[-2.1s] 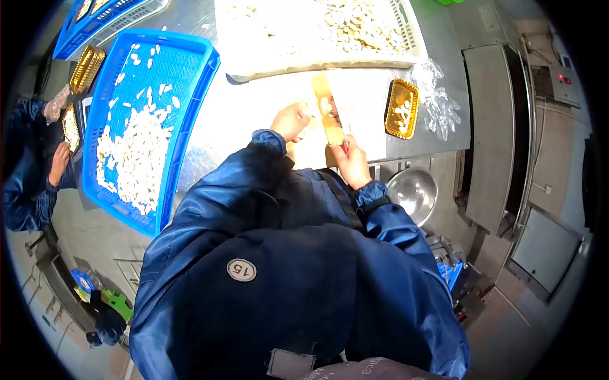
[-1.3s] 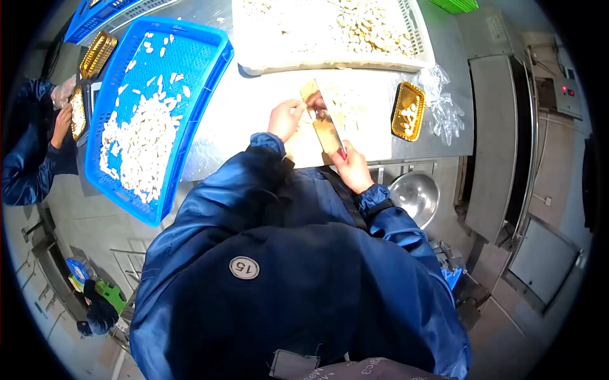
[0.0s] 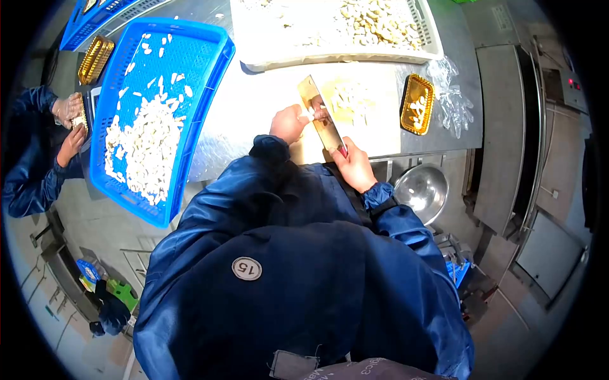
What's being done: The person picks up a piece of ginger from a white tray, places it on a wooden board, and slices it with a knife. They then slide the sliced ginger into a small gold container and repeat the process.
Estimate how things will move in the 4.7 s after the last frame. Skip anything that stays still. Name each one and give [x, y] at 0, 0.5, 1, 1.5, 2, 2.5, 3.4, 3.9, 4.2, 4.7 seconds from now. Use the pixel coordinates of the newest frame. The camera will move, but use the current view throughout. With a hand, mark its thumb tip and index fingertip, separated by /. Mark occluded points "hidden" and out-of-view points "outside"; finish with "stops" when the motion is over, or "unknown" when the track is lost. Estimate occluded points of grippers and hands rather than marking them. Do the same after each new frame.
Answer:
cleaver with red handle: [323, 118] [320, 122] [317, 119] [312, 126] [323, 120] [325, 114] [324, 108] [329, 110] [323, 112] [321, 112]
handful of ginger pieces: [307, 113] [302, 116] [305, 115] [277, 135] [309, 114] [304, 115] [289, 126] [311, 102] [295, 104] [296, 104]
left hand: [307, 117]/[298, 118] [302, 117]/[301, 123] [305, 116]/[303, 123] [282, 124]/[279, 116] [312, 117]/[300, 111] [301, 112]/[300, 117] [291, 111]/[294, 116] [315, 112]/[306, 93] [298, 106]/[291, 98] [296, 107]/[293, 107]
right hand: [332, 151]/[340, 147] [332, 157]/[340, 152] [327, 152]/[335, 148] [326, 157]/[333, 152] [331, 153]/[339, 150] [335, 150]/[342, 146] [337, 145]/[342, 142] [341, 142]/[346, 137] [337, 144]/[342, 139] [337, 146]/[342, 140]

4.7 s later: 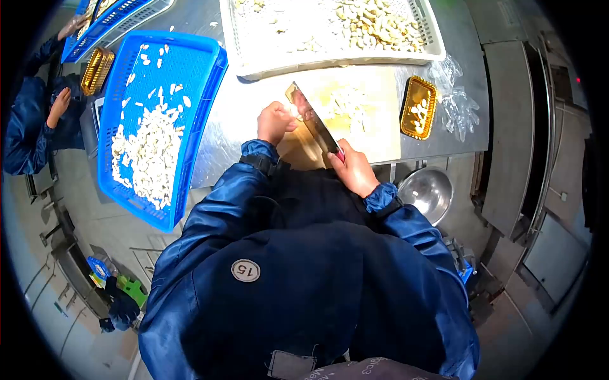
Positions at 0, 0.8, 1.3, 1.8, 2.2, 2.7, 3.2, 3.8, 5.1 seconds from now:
cleaver with red handle: [315, 122] [320, 123] [323, 112] [351, 112] [347, 111] [332, 121] [327, 122] [328, 121] [353, 116]
left hand: [292, 114]/[289, 115] [296, 110]/[291, 113] [301, 107]/[289, 104] [304, 106]/[303, 100] [309, 101]/[307, 94] [294, 112]/[300, 106] [302, 112]/[297, 116] [301, 109]/[298, 116] [289, 34]/[292, 32]
right hand: [331, 156]/[336, 149] [329, 149]/[335, 143] [336, 145]/[342, 142] [356, 149]/[362, 145] [351, 150]/[358, 147] [342, 153]/[348, 147] [340, 155]/[345, 147] [338, 147]/[343, 143] [363, 149]/[366, 146]

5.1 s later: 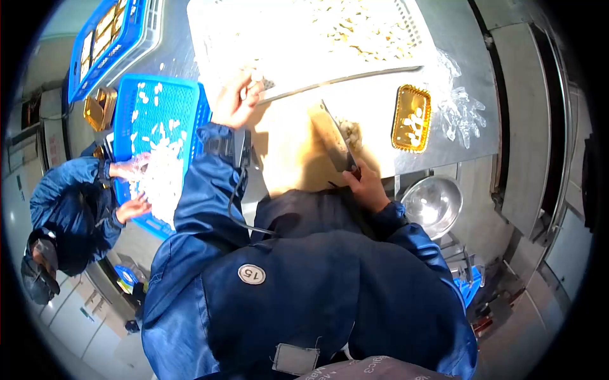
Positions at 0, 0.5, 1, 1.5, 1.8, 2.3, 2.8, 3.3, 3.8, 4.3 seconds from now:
cleaver with red handle: [335, 140] [312, 152] [303, 155] [298, 147] [291, 157] [305, 152] [297, 160] [303, 151] [308, 152] [301, 157]
handful of ginger pieces: [251, 85] [278, 140] [279, 137] [278, 139] [256, 144] [265, 149] [280, 143] [273, 148] [284, 139] [283, 140]
left hand: [251, 73]/[255, 70] [286, 139]/[277, 133] [280, 139]/[276, 136] [281, 138]/[277, 138] [262, 143]/[268, 139] [274, 150]/[276, 146] [282, 147]/[281, 147] [280, 150]/[279, 151] [286, 144]/[278, 142] [280, 143]/[276, 141]
right hand: [346, 173]/[351, 169] [328, 185]/[335, 177] [318, 185]/[325, 176] [313, 176]/[321, 171] [309, 186]/[316, 179] [317, 185]/[325, 179] [315, 191]/[321, 183] [315, 184]/[323, 178] [320, 185]/[327, 177] [317, 187]/[323, 182]

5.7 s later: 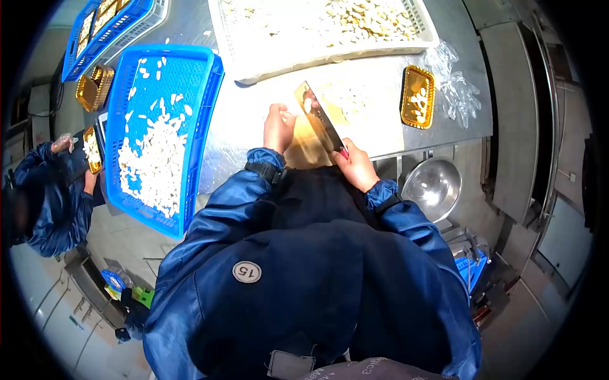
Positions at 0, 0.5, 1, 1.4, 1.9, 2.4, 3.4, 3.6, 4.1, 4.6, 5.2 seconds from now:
cleaver with red handle: [320, 120] [316, 124] [333, 111] [314, 122] [317, 115] [330, 115] [307, 119] [310, 120] [332, 118] [324, 119] [326, 111]
handful of ginger pieces: [287, 115] [292, 109] [289, 108] [292, 111] [289, 105] [288, 107] [287, 111] [291, 110] [301, 108] [298, 113] hidden
left hand: [297, 116]/[285, 109] [293, 111]/[283, 111] [295, 112]/[286, 104] [290, 109]/[284, 110] [289, 107]/[282, 110] [288, 100]/[280, 97] [288, 113]/[279, 118] [276, 123]/[275, 122] [308, 118]/[297, 101] [299, 113]/[296, 113] [292, 106]/[292, 111]
right hand: [334, 154]/[341, 148] [338, 154]/[343, 149] [342, 147]/[348, 142] [334, 150]/[339, 144] [337, 146]/[343, 142] [345, 151]/[351, 147] [324, 150]/[329, 143] [327, 154]/[332, 149] [343, 148]/[349, 145] [338, 153]/[342, 147] [338, 147]/[341, 142]

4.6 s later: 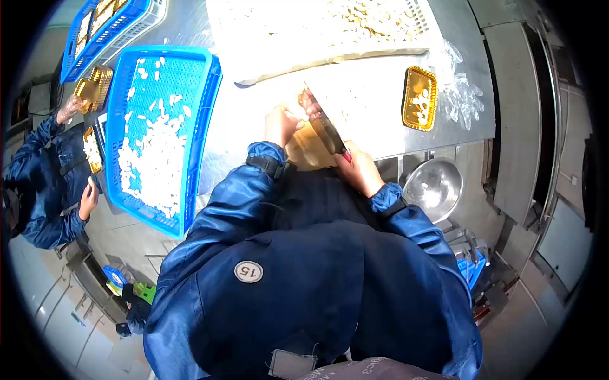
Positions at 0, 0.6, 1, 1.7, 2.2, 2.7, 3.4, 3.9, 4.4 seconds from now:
cleaver with red handle: [324, 122] [326, 113] [343, 107] [348, 109] [337, 113] [323, 120] [309, 136] [308, 140] [305, 140]
handful of ginger pieces: hidden hidden hidden [328, 40] [282, 80] [278, 130] [291, 133] [293, 131] [274, 142]
left hand: [299, 114]/[296, 115] [291, 107]/[292, 112] [268, 29]/[254, 19] [336, 50]/[332, 44] [290, 83]/[294, 83] [282, 111]/[286, 105] [296, 136]/[291, 139] [300, 134]/[294, 137] [286, 135]/[283, 139]
right hand: [338, 156]/[342, 150] [337, 150]/[341, 145] [352, 141]/[355, 133] [360, 142]/[362, 129] [351, 149]/[354, 143] [338, 152]/[344, 145] [333, 164]/[338, 154] [330, 167]/[333, 156] [329, 166]/[334, 158]

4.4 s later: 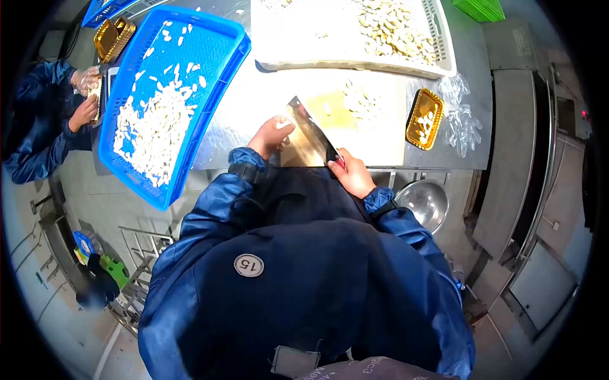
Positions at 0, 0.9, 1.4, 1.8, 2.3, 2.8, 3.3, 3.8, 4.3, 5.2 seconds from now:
cleaver with red handle: [314, 133] [327, 128] [320, 129] [334, 122] [332, 123] [330, 129] [327, 126] [332, 127] [328, 119] [329, 119]
handful of ginger pieces: [284, 129] [305, 116] [286, 127] [309, 114] [313, 112] [310, 111] [291, 116] [306, 113] [304, 111] [314, 114]
left hand: [297, 124]/[293, 128] [306, 120]/[301, 119] [295, 121]/[292, 118] [309, 117]/[300, 113] [310, 115]/[305, 121] [315, 114]/[309, 124] [303, 117]/[302, 115] [309, 116]/[303, 115] [310, 115]/[303, 117] [315, 120]/[305, 117]
right hand: [333, 162]/[338, 155] [345, 161]/[348, 153] [337, 161]/[340, 155] [345, 156]/[350, 150] [346, 157]/[351, 152] [348, 156]/[351, 151] [342, 157]/[347, 153] [344, 159]/[349, 153] [341, 153]/[345, 148] [341, 154]/[346, 146]

